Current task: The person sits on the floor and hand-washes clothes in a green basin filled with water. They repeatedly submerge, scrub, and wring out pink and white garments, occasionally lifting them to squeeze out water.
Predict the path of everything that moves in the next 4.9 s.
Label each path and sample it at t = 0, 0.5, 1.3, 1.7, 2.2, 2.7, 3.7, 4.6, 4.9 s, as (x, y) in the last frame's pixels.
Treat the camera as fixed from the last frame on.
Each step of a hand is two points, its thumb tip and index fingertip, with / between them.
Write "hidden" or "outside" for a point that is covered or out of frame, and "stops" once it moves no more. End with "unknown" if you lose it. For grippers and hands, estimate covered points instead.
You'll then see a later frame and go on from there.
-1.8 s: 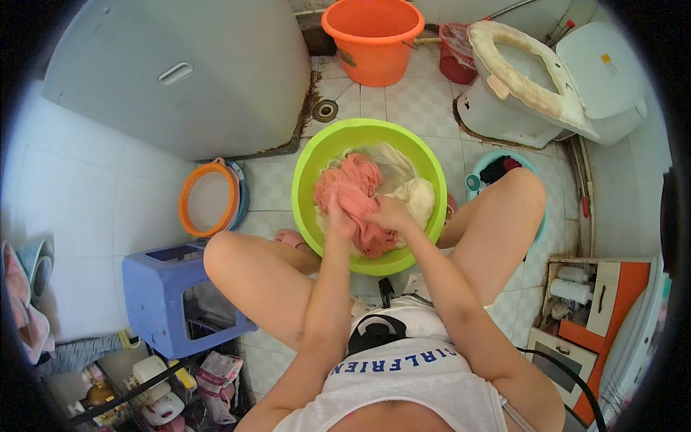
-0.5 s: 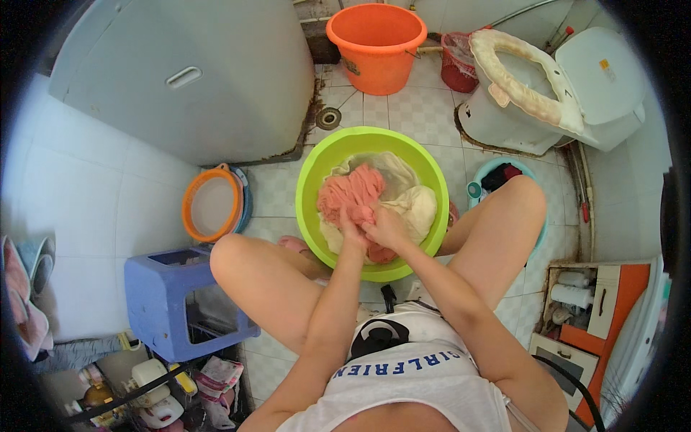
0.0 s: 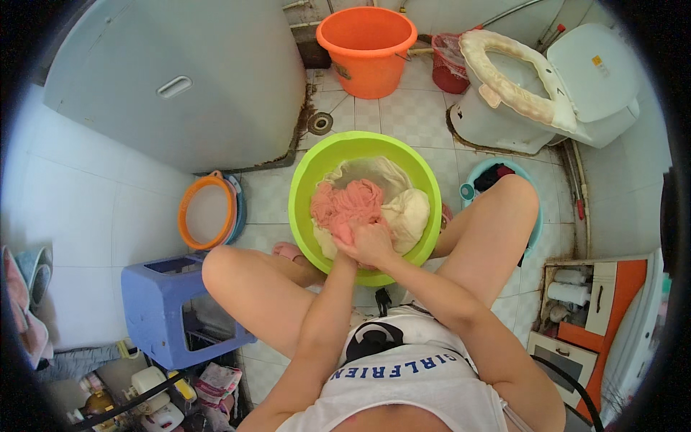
pink garment: (349, 206) (357, 208) (367, 212) (353, 204) (371, 211) (361, 212) (350, 208) (362, 217) (356, 206)
left hand: (351, 205)/(370, 201) (342, 200)/(359, 191) (349, 202)/(357, 197) (364, 207)/(376, 204) (350, 192)/(372, 190) (348, 207)/(359, 203) (364, 205)/(378, 201) (344, 203)/(355, 200) (356, 207)/(367, 202)
right hand: (348, 228)/(363, 224) (350, 246)/(349, 237) (381, 199)/(381, 197) (355, 216)/(368, 220) (384, 192)/(388, 187) (365, 210)/(369, 208) (352, 226)/(370, 228) (373, 205)/(372, 199) (352, 228)/(367, 222)

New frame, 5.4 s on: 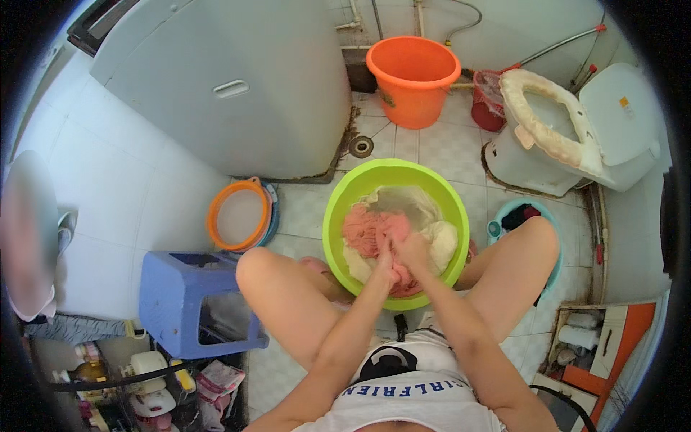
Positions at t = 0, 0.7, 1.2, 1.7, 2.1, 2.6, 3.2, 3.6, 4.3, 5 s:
pink garment: (378, 235) (388, 242) (371, 234) (366, 236) (385, 241) (372, 233) (386, 247) (374, 234) (384, 241) (375, 238)
left hand: (390, 227)/(407, 224) (376, 228)/(374, 223) (388, 239)/(402, 239) (379, 231)/(394, 227) (371, 229)/(386, 226) (386, 232)/(403, 233) (377, 237)/(384, 236) (390, 236)/(403, 232) (375, 219)/(378, 217) (383, 234)/(396, 230)
right hand: (389, 233)/(403, 244) (395, 238)/(397, 230) (382, 247)/(393, 249) (373, 254)/(387, 254) (400, 229)/(409, 222) (377, 246)/(386, 247) (390, 239)/(391, 235) (374, 249)/(382, 243) (389, 240)/(385, 235) (373, 256)/(388, 253)

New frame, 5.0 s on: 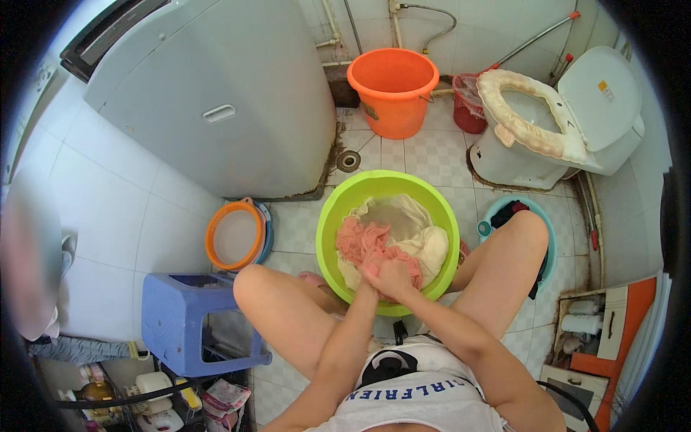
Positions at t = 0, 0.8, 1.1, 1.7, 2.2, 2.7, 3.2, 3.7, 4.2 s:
pink garment: (370, 247) (372, 253) (368, 249) (379, 256) (373, 249) (367, 246) (382, 253) (366, 251) (382, 255)
left hand: (377, 244)/(390, 239) (371, 251)/(381, 249) (375, 242)/(388, 240) (366, 232)/(384, 232) (369, 242)/(380, 239) (378, 241)/(394, 241) (368, 245)/(374, 244) (371, 244)/(385, 243) (373, 246)/(383, 242)
right hand: (369, 265)/(384, 262) (400, 231)/(402, 222) (367, 264)/(375, 262) (389, 239)/(386, 239) (384, 254)/(387, 245) (377, 250)/(388, 246) (391, 244)/(396, 233) (370, 255)/(381, 250) (396, 237)/(403, 229)

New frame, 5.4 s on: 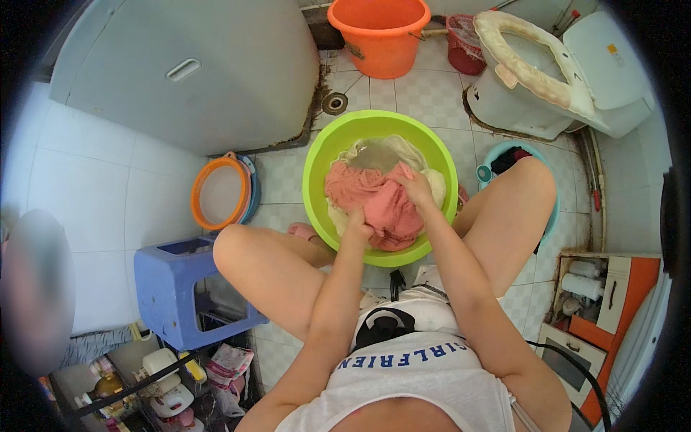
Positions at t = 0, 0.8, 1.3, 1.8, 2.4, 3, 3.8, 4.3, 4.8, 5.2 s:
left hand: (364, 195)/(377, 195) (368, 182)/(382, 182) (360, 198)/(369, 192) (368, 186)/(383, 183) (352, 188)/(372, 187) (368, 187)/(382, 187) (373, 193)/(385, 193) (357, 174)/(367, 170) (367, 187)/(376, 182) (369, 192)/(377, 187)
right hand: (389, 176)/(389, 168) (386, 180)/(393, 181) (386, 182)/(387, 181) (369, 194)/(384, 197) (377, 193)/(384, 188) (380, 185)/(386, 194) (366, 201)/(377, 204) (393, 172)/(384, 182) (395, 180)/(389, 182) (369, 197)/(381, 200)

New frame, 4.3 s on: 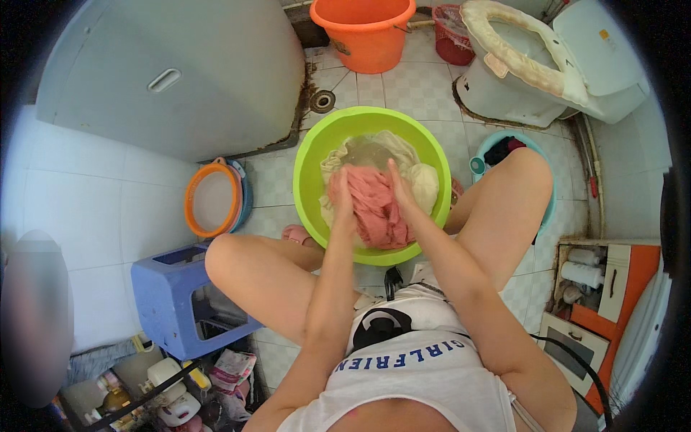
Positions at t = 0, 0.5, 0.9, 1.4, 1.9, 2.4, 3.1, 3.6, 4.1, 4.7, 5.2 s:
left hand: (344, 174)/(354, 169) (356, 186)/(365, 180) (358, 190)/(367, 184) (329, 182)/(347, 178) (331, 189)/(348, 180) (356, 184)/(372, 180) (352, 191)/(359, 184) (356, 188)/(369, 187) (348, 190)/(348, 179) (342, 176)/(354, 173) (349, 188)/(363, 182)
right hand: (381, 169)/(373, 179) (384, 176)/(378, 179) (358, 196)/(372, 198) (355, 195)/(359, 190) (345, 211)/(347, 212) (356, 194)/(368, 193) (373, 184)/(373, 182) (346, 207)/(364, 209) (339, 224)/(352, 221) (371, 173)/(364, 182) (372, 175)/(373, 176)

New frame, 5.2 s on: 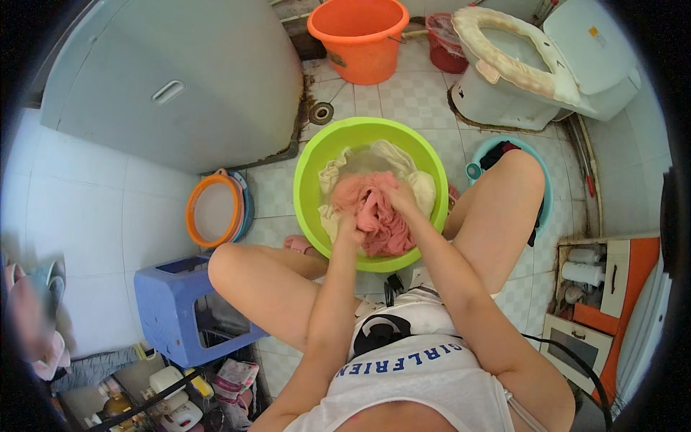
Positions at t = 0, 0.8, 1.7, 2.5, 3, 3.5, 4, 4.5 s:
pink garment: (375, 210) (376, 213) (371, 214) (376, 218) (381, 220) (378, 213) (380, 214) (381, 223)
right hand: (379, 182)/(379, 183) (363, 203)/(375, 203) (357, 204)/(364, 205) (372, 194)/(373, 190) (365, 203)/(378, 204) (379, 178)/(373, 182) (379, 193)/(384, 187) (367, 195)/(375, 196)

